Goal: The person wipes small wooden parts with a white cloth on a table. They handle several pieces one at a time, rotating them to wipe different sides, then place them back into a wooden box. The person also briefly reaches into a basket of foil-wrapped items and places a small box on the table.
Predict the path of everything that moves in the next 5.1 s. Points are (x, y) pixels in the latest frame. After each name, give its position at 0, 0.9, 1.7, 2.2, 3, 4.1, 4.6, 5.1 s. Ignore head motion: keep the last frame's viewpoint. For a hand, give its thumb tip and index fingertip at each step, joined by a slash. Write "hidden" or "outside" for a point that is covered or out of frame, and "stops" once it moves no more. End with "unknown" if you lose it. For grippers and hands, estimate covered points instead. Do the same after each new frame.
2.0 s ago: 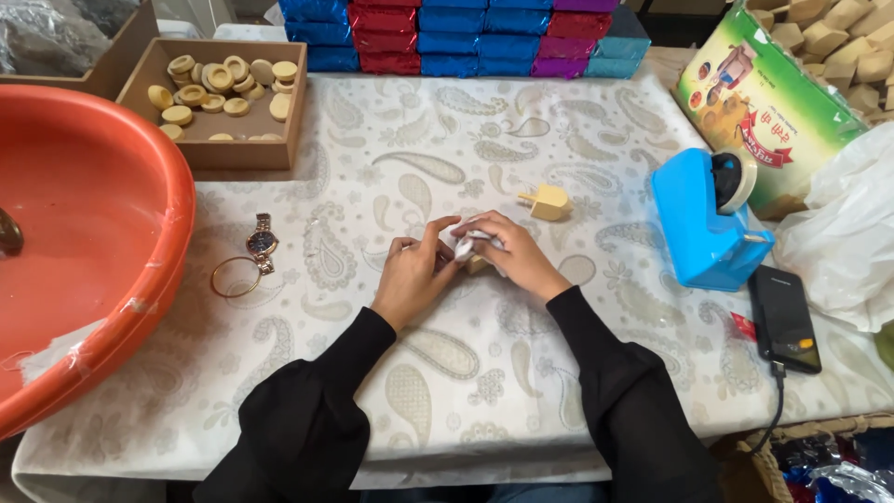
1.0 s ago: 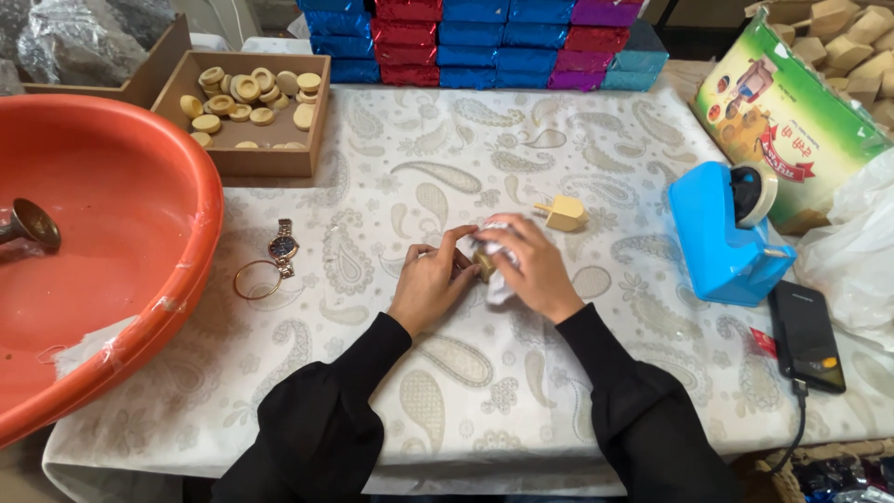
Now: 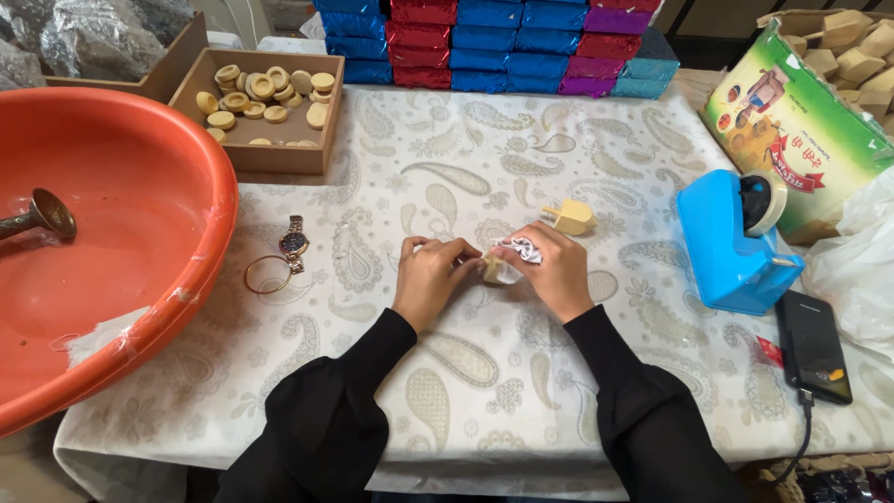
white cloth: (517, 258) (517, 253) (502, 261) (517, 251) (511, 260) (501, 273) (518, 250) (504, 259)
right hand: (493, 252)/(513, 246) (496, 249)/(513, 247) (481, 274)/(487, 244) (486, 255)/(526, 250) (483, 268)/(521, 253) (483, 264)/(482, 237) (508, 236)/(511, 219) (505, 238)/(496, 222)

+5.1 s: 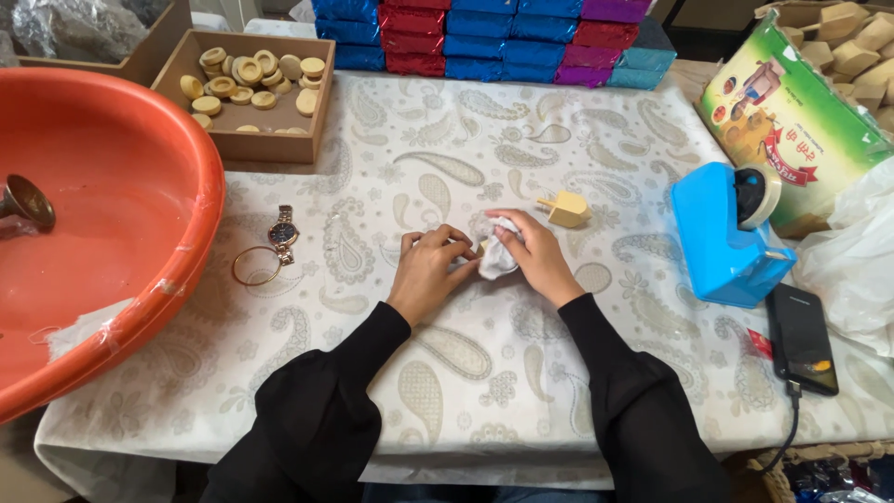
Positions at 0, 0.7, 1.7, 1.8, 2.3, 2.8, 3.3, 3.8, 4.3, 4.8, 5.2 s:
white cloth: (499, 251) (517, 243) (492, 271) (498, 260) (483, 270) (503, 250) (494, 265) (523, 232) (490, 248) (484, 259) (522, 225)
wooden spinning top: (483, 249) (493, 253) hidden hidden hidden (485, 251) (490, 251) (495, 251) (475, 253) (487, 257) (498, 260)
right hand: (499, 230)/(490, 214) (514, 220)/(512, 204) (484, 245)/(485, 241) (490, 236)/(491, 233) (478, 255)/(474, 233) (499, 231)/(494, 217) (481, 264)/(485, 238) (519, 218)/(522, 211) (489, 237)/(488, 235) (481, 248)/(472, 238) (523, 213)/(521, 206)

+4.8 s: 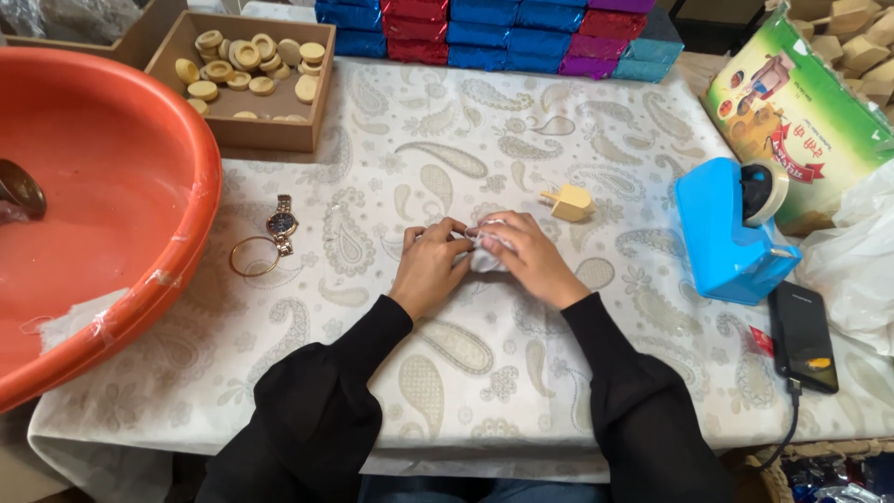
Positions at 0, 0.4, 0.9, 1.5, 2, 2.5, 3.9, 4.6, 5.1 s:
white cloth: (486, 253) (526, 219) (509, 223) (504, 226) (530, 208) (512, 217) (483, 241) (482, 243) (513, 227)
right hand: (484, 242)/(475, 231) (528, 206)/(525, 199) (499, 223)/(489, 217) (495, 227)/(483, 223) (532, 211)/(525, 206) (507, 216)/(501, 209) (484, 248)/(476, 226) (487, 237)/(478, 220) (517, 214)/(509, 203)

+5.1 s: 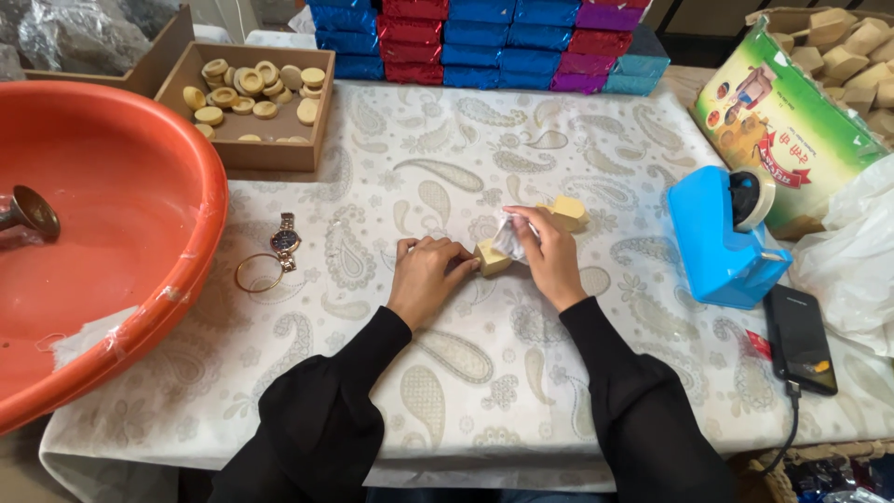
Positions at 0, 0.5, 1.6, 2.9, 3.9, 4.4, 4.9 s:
white cloth: (510, 238) (508, 248) (495, 259) (494, 250) (497, 250) (480, 266) (482, 256)
right hand: (513, 224)/(505, 214) (510, 228)/(501, 221) (488, 244)/(499, 239) (478, 265)/(479, 240) (498, 228)/(489, 219) (483, 253)/(483, 240) (473, 266)/(473, 241)

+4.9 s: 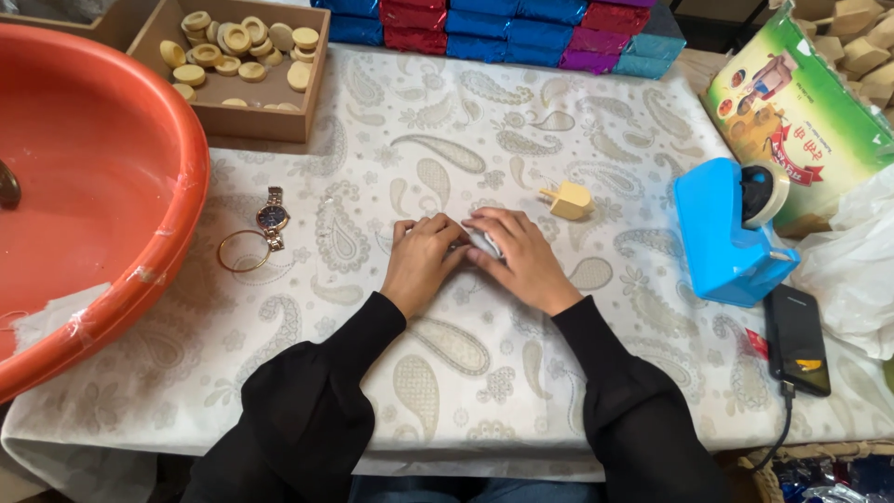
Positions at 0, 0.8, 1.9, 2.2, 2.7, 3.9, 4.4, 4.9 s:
white cloth: (482, 242) (498, 239) (504, 227) (508, 231) (518, 229) (517, 222) (503, 242) (510, 236)
wooden spinning top: hidden (493, 256) (494, 237) (485, 230) (492, 237) (449, 207) stops
wooden spinning top: (570, 200) (570, 200) (570, 200) (570, 200) (570, 200) (505, 255) (503, 272) (496, 259)
left hand: (467, 250)/(463, 244) (472, 252)/(464, 248) (471, 238)/(463, 243) (463, 226)/(462, 236) (470, 237)/(468, 241) (479, 267)/(462, 263) (485, 267)/(476, 248) (493, 274)/(476, 238)
right hand: (472, 252)/(473, 226) (472, 240)/(493, 234) (507, 216)/(498, 212) (482, 240)/(489, 207) (490, 230)/(500, 216) (507, 221)/(503, 198) (485, 237)/(483, 232) (487, 228)/(494, 226)

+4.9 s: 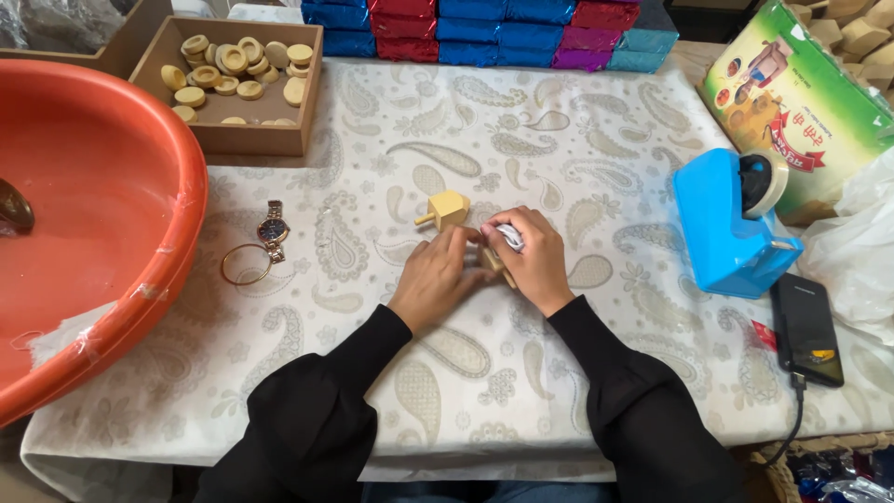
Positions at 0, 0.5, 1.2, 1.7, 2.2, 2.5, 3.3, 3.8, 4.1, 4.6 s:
white cloth: (508, 236) (505, 224) (512, 220) (512, 216) (507, 222) (482, 230) (477, 240) (476, 230) (500, 218) (483, 237)
wooden spinning top: (494, 260) (474, 236) (490, 245) (491, 241) (492, 247) hidden hidden hidden (482, 242) (476, 253)
left hand: (493, 275)/(475, 239) (481, 255)/(452, 242) (474, 256)/(462, 254) (475, 256)/(466, 254) (477, 258)/(467, 254) (470, 255)/(460, 252) stops
right hand: (486, 229)/(493, 227) (495, 227)/(491, 212) (506, 213)/(499, 203) (507, 212)/(498, 203) (493, 219)/(483, 215) (488, 232)/(477, 215) (478, 238)/(464, 218) (488, 227)/(476, 210) (493, 218)/(479, 210) (481, 231)/(470, 220)

